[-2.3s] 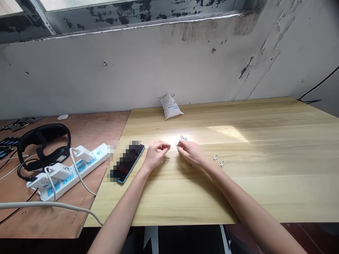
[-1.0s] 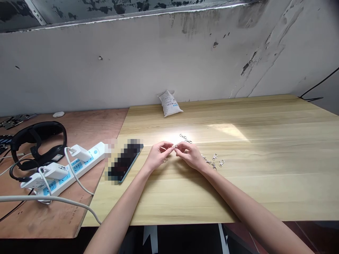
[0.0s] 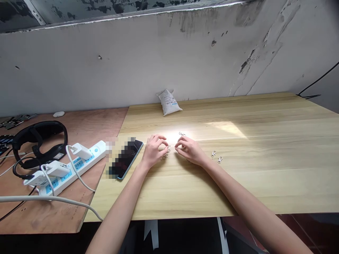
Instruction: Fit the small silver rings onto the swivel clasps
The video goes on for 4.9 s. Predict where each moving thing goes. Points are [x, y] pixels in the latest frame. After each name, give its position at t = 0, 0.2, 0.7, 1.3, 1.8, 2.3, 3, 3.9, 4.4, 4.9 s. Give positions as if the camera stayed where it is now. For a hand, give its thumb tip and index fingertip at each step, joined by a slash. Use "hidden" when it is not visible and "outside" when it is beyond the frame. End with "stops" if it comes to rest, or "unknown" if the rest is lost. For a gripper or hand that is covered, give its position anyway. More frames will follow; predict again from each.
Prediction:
right hand: [176, 148]/[175, 148] [169, 151]/[167, 148] [168, 152]/[167, 153] [174, 146]/[175, 148] [174, 145]/[173, 146] [174, 145]/[173, 146] [174, 145]/[173, 146] [174, 146]/[173, 148] [174, 143]/[173, 145] [176, 142]/[175, 144]

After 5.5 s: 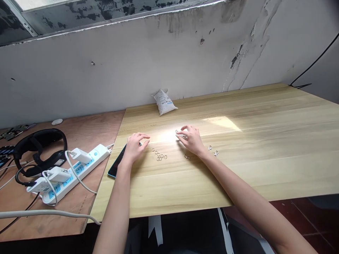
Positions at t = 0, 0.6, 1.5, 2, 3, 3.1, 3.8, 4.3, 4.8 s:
silver swivel clasp: hidden hidden [176, 138] [183, 131] [173, 141] [171, 145] [170, 144] [168, 146] [168, 145]
small silver ring: hidden hidden [160, 142] [163, 141] [170, 141] [169, 142] [168, 140] stops
left hand: [149, 140]/[151, 140] [155, 147]/[155, 150] [160, 140]/[161, 144] [169, 142]/[170, 139] [170, 141]/[170, 142] [169, 142]/[170, 142] [169, 140]/[166, 142] [167, 139]/[166, 141] [166, 138]/[165, 137]
right hand: [178, 135]/[176, 135] [204, 139]/[203, 143] [177, 141]/[177, 145] [182, 130]/[182, 133] [172, 139]/[173, 141] [170, 141]/[171, 143] [169, 142]/[170, 145] stops

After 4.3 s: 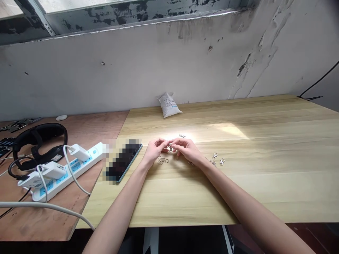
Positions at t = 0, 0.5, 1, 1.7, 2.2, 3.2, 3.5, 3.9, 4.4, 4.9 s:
silver swivel clasp: [171, 148] [171, 148] [175, 143] [172, 145] [171, 145] [172, 145] [172, 144] [174, 142] [174, 146] [174, 148]
left hand: [170, 141]/[169, 144] [169, 140]/[168, 140] [169, 142]/[170, 143] [169, 147]/[170, 148] [168, 148]/[169, 148] [168, 147]/[169, 147] [170, 145]/[170, 147] [170, 144]/[170, 146] [170, 146]/[170, 144] [171, 147]/[172, 148]
right hand: [171, 145]/[172, 149] [172, 146]/[173, 150] [174, 141]/[175, 142] [172, 145]/[174, 146] [174, 144]/[172, 146] [175, 143]/[174, 145] [176, 142]/[174, 144] [178, 142]/[177, 145] [178, 146]/[177, 148] [178, 148]/[176, 150]

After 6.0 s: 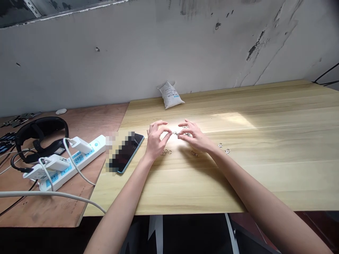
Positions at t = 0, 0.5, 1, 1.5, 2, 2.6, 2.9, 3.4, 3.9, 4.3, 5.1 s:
silver swivel clasp: [176, 133] [176, 134] [177, 137] [179, 135] [177, 136] [178, 137] [178, 137] [178, 131] [180, 133] [178, 137] [182, 139]
small silver ring: [173, 133] [174, 132] [176, 134] [176, 137] [175, 138] [175, 138] [176, 138] [176, 131] [177, 134] [176, 139] [177, 141]
left hand: [171, 132]/[171, 133] [172, 133]/[172, 133] [174, 134]/[174, 135] [173, 138]/[173, 136] [174, 139]/[173, 141] [174, 139]/[173, 140] [174, 139]/[173, 140] [172, 131]/[172, 132] [174, 136]/[174, 137] [174, 139]/[174, 141] [127, 151]/[126, 150]
right hand: [178, 137]/[178, 140] [177, 139]/[176, 141] [178, 140]/[178, 143] [181, 135]/[181, 138] [179, 136]/[180, 140] [179, 136]/[181, 140] [179, 136]/[181, 140] [182, 131]/[182, 138] [182, 133]/[182, 137] [181, 135]/[182, 140] [186, 134]/[186, 133]

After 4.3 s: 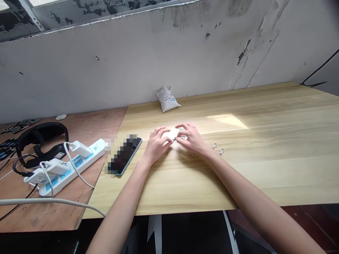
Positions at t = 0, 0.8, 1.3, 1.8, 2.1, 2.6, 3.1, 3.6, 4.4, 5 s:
silver swivel clasp: hidden hidden [197, 150] [195, 151] [176, 141] [174, 142] [172, 142] [169, 145] [173, 151] [182, 143]
small silver ring: hidden hidden hidden hidden [167, 147] [166, 143] [168, 145] [168, 146] [170, 152] [180, 144]
left hand: [172, 141]/[172, 143] [127, 154]/[126, 153] [155, 151]/[155, 149] [159, 150]/[160, 154] [166, 148]/[166, 151] [165, 144]/[166, 144] [168, 147]/[168, 147] [169, 146]/[169, 146] [168, 151]/[169, 153] [163, 152]/[164, 152]
right hand: [178, 137]/[179, 142] [183, 136]/[183, 136] [204, 150]/[200, 148] [200, 150]/[201, 157] [182, 144]/[180, 146] [173, 141]/[175, 142] [173, 142]/[173, 142] [168, 147]/[166, 147] [174, 151]/[173, 154] [192, 151]/[189, 151]

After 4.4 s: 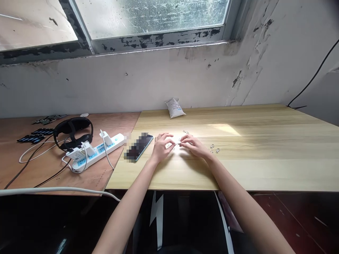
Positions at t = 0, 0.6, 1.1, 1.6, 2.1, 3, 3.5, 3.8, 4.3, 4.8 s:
silver swivel clasp: [180, 144] [187, 140] [187, 140] hidden hidden hidden hidden hidden hidden hidden
small silver ring: [177, 145] [185, 141] [185, 141] hidden hidden hidden hidden hidden hidden hidden
silver swivel clasp: [192, 151] [192, 151] [191, 149] [181, 142] [182, 142] [180, 144] [176, 144] stops
small silver ring: hidden hidden hidden hidden [164, 144] [168, 141] [172, 145] stops
left hand: [176, 144]/[176, 146] [170, 147]/[171, 147] [170, 147]/[172, 147] [169, 147]/[170, 145] [164, 146]/[165, 147] [167, 142]/[169, 141] [172, 146]/[172, 146] stops
right hand: [181, 144]/[179, 147] [194, 147]/[192, 147] [193, 149]/[192, 155] [181, 143]/[180, 144] [182, 143]/[181, 144] [181, 144]/[181, 144] [177, 144]/[177, 145] [177, 144]/[177, 145] [173, 149]/[171, 149] [173, 148]/[171, 148]

